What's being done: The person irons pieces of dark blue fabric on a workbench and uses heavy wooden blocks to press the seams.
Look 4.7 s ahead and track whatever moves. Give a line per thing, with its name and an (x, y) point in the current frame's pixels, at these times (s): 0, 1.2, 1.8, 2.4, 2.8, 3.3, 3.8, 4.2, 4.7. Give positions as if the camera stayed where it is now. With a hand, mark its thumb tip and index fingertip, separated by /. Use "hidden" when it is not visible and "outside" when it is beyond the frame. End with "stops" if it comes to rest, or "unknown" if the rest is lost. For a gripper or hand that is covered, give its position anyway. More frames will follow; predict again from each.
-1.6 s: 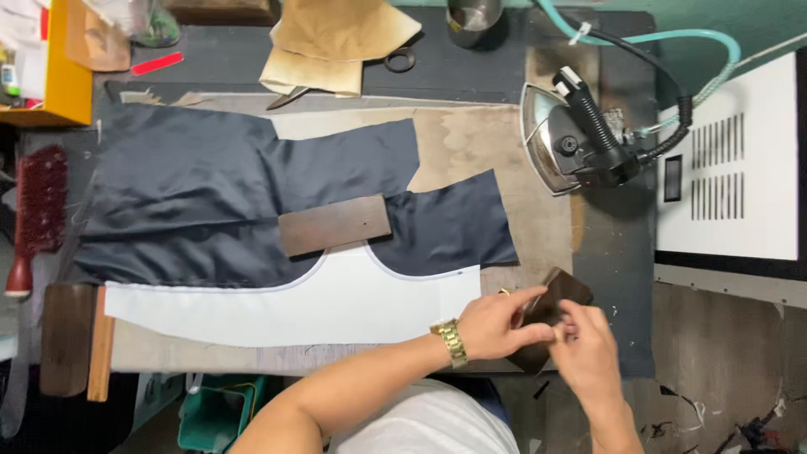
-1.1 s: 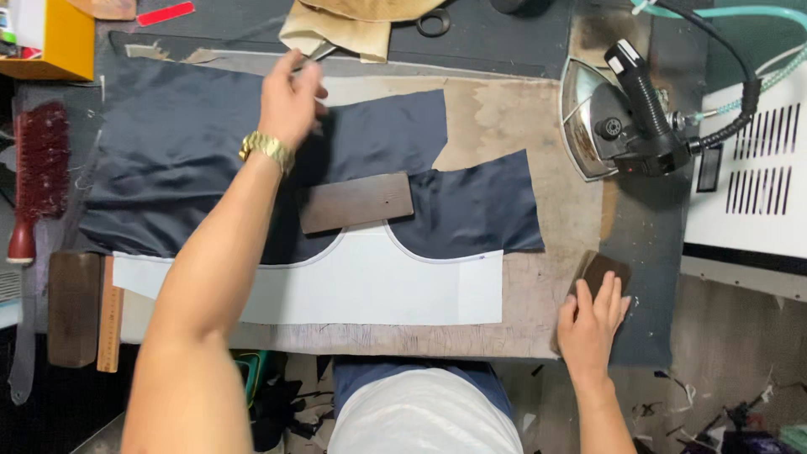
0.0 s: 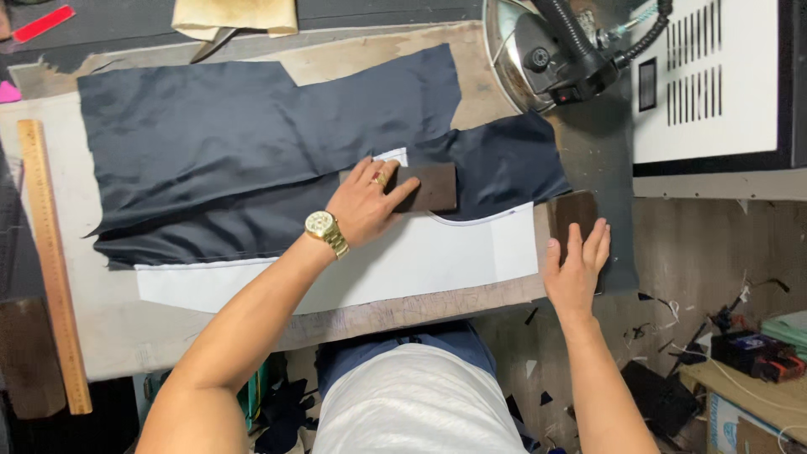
steam iron with black handle: (550, 53) hidden (556, 88) (308, 284) (214, 294) (294, 274) (171, 296) (243, 281) (183, 297)
dark blue fabric piece with satin lining and white facing: (315, 183) (296, 186) stops
dark brown pressing block: (414, 188) (397, 163) stops
dark brown pressing block: (576, 233) (491, 246) stops
left hand: (397, 217)/(412, 180) (208, 288)/(190, 266) (178, 294)/(160, 277) (182, 300)/(164, 268) (174, 300)/(159, 268) (173, 298)/(158, 267) (171, 300)/(156, 268) (171, 299)/(157, 267) (164, 298)/(154, 266)

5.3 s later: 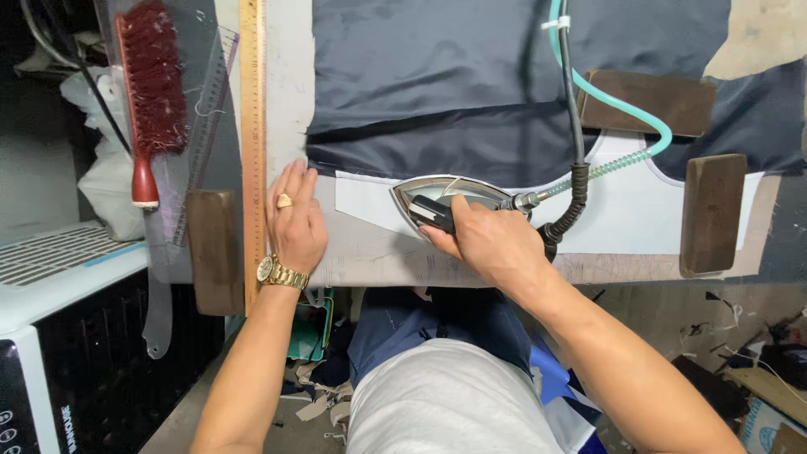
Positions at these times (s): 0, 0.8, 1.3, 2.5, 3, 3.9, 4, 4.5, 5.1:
steam iron with black handle: (451, 209) (409, 202) (352, 196) (386, 194) (443, 206) (496, 207) (522, 197) (595, 212) (427, 201)
dark brown pressing block: (216, 252) (216, 252) (215, 233) (246, 231) (333, 208) (329, 207) (330, 207) (335, 208) (290, 215)
left hand: (310, 198)/(314, 170) (319, 164)/(315, 158) (202, 207)/(206, 198) (266, 243)/(226, 220) (356, 223)/(334, 197) (351, 224)/(331, 198) (352, 224)/(331, 199) (355, 224)/(334, 196) (312, 236)/(281, 203)
right hand: (427, 232)/(466, 226) (372, 221)/(413, 222) (301, 217)/(345, 215) (343, 215)/(388, 212) (418, 234)/(458, 228) (485, 240)/(515, 216) (514, 222)/(549, 207) (596, 222)/(621, 217) (398, 229)/(423, 200)

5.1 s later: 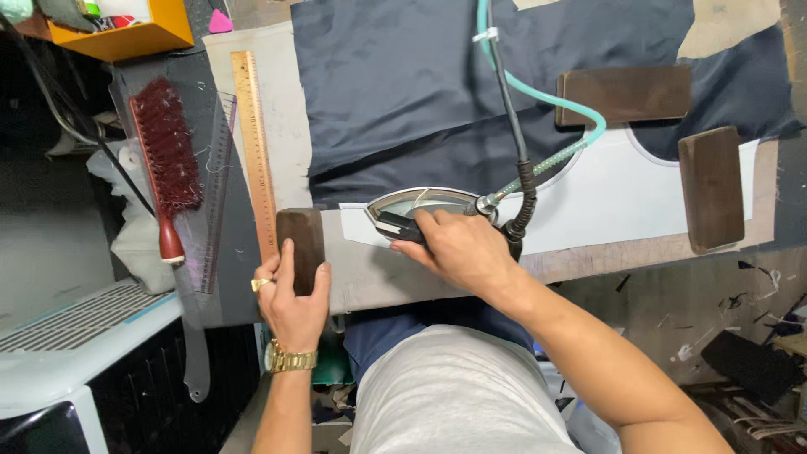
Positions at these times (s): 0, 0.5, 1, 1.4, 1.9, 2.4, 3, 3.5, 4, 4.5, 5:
steam iron with black handle: (426, 217) (367, 252) (405, 282) (641, 296) outside outside stops
dark brown pressing block: (624, 96) (624, 96) (624, 96) (624, 96) (624, 96) (624, 96) (614, 93) (523, 56) (200, 264) (218, 264) (221, 265)
dark brown pressing block: (712, 189) (712, 189) (712, 189) (712, 189) (712, 189) (712, 189) (739, 190) outside outside outside outside
dark brown pressing block: (300, 250) (412, 164) (508, 209) (349, 217) (330, 257) (236, 293) (238, 261) stops
left hand: (323, 266)/(290, 240) (401, 193)/(417, 154) (490, 213)/(519, 197) (358, 242)/(346, 206) (351, 269)/(316, 252) (261, 302)/(221, 290) (547, 133)/(575, 97) (515, 112)/(505, 71) (235, 283)/(190, 281) (248, 286)/(231, 275) (419, 234)/(422, 224)
right hand: (400, 249)/(419, 218) (325, 285)/(352, 257) (365, 316)/(404, 300) (653, 266)/(650, 277) outside unknown

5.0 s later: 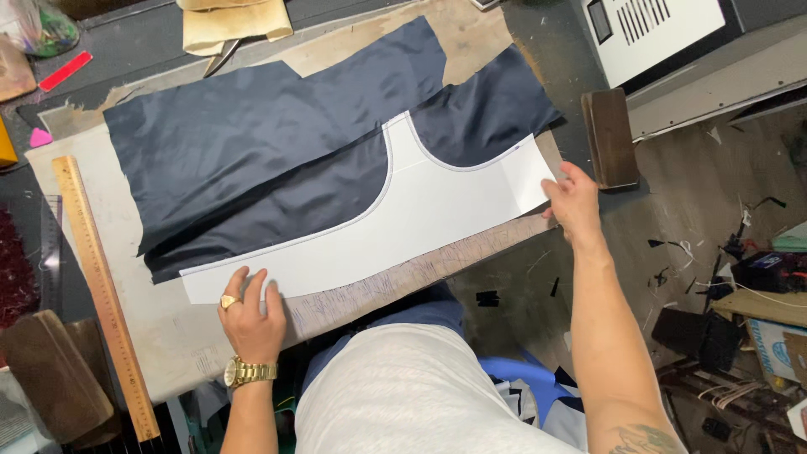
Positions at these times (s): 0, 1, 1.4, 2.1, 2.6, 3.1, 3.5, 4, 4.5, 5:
dark blue fabric piece with satin lining and white facing: (340, 170) (388, 230) (404, 258) (376, 238) (367, 216) (334, 183) (324, 188) (318, 188) (310, 191) (310, 191)
dark brown pressing block: (57, 375) (57, 375) (57, 375) (57, 375) (57, 375) (57, 375) (57, 375) (57, 375) (52, 359) (50, 354)
dark brown pressing block: (610, 139) (610, 139) (610, 139) (610, 139) (610, 139) (610, 139) (610, 139) (610, 139) (608, 122) (346, 104)
left hand: (269, 284)/(266, 273) (177, 327)/(190, 316) (145, 282)/(139, 305) (230, 243)/(215, 219) (246, 206)/(228, 180) (191, 158)/(178, 129) (210, 171)/(192, 145) (172, 216)/(144, 194) (111, 367)/(45, 384) (102, 357)/(30, 374)

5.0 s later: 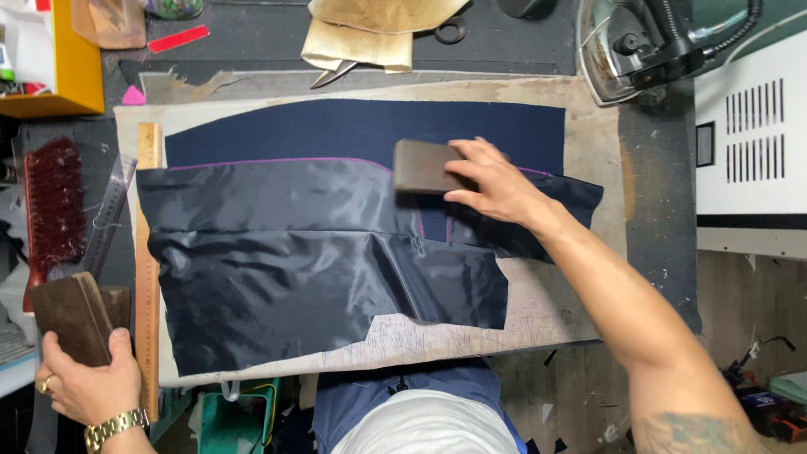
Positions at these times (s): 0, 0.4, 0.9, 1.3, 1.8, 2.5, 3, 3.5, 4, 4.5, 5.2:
dark brown pressing block: (76, 322) (74, 322) (409, 201) (513, 174) (482, 199) (488, 194) (506, 193) stops
dark brown pressing block: (441, 168) (418, 146) stops
dark brown pressing block: (115, 310) (115, 310) (115, 310) (115, 310) (115, 310) (115, 310) (115, 310) (110, 337) (425, 280) (638, 255) (654, 260)
left hand: (122, 334)/(49, 336) (125, 333)/(52, 336) (413, 235)/(394, 200) (502, 200)/(506, 172) (468, 257)/(461, 233) (468, 278)/(455, 255) (433, 281)/(423, 259) (136, 353)/(85, 337) (384, 302)/(376, 283) (425, 277)/(420, 255) (414, 268)/(414, 242)
right hand: (449, 198)/(449, 173) (447, 174)/(439, 157) (553, 159)/(553, 148) (519, 199)/(516, 157) (483, 230)/(490, 199) (485, 218)/(494, 193) (453, 302)/(446, 292) (440, 324)/(438, 312) (450, 324)/(447, 281) (626, 279)/(652, 259) (444, 282)/(440, 270)

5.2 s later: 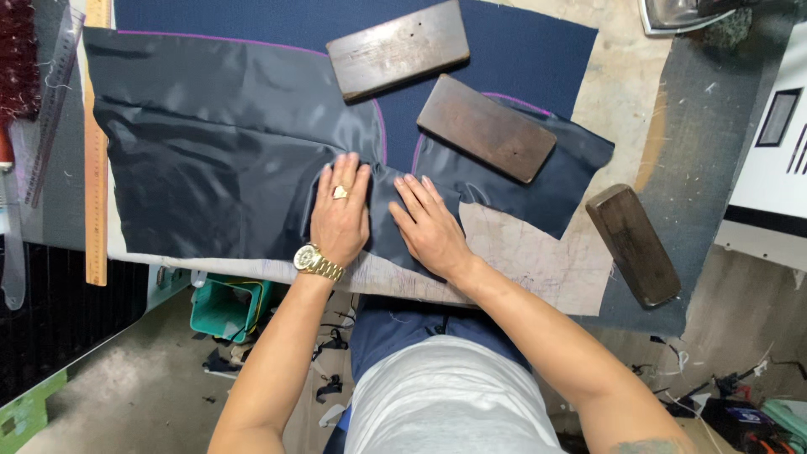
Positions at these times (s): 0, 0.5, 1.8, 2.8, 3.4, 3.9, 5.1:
steam iron with black handle: (691, 13) (691, 13) (691, 13) (691, 13) (691, 13) (691, 13) outside
dark brown pressing block: (487, 129) (487, 129) (487, 129) (487, 129) (486, 131) (463, 123) outside
dark brown pressing block: (398, 50) (398, 50) (398, 50) (398, 50) (398, 50) (395, 52) (93, 184)
left hand: (367, 197)/(369, 168) (376, 200)/(376, 167) (390, 217)/(391, 184) (369, 214)/(367, 186) (370, 216)/(368, 193) (389, 118)/(390, 80) (192, 299)/(195, 298)
right hand: (393, 219)/(391, 204) (397, 240)/(401, 224) (408, 269)/(411, 255) (513, 215)/(514, 208) (514, 164)/(522, 156) (470, 153)/(481, 122) (742, 1)/outside

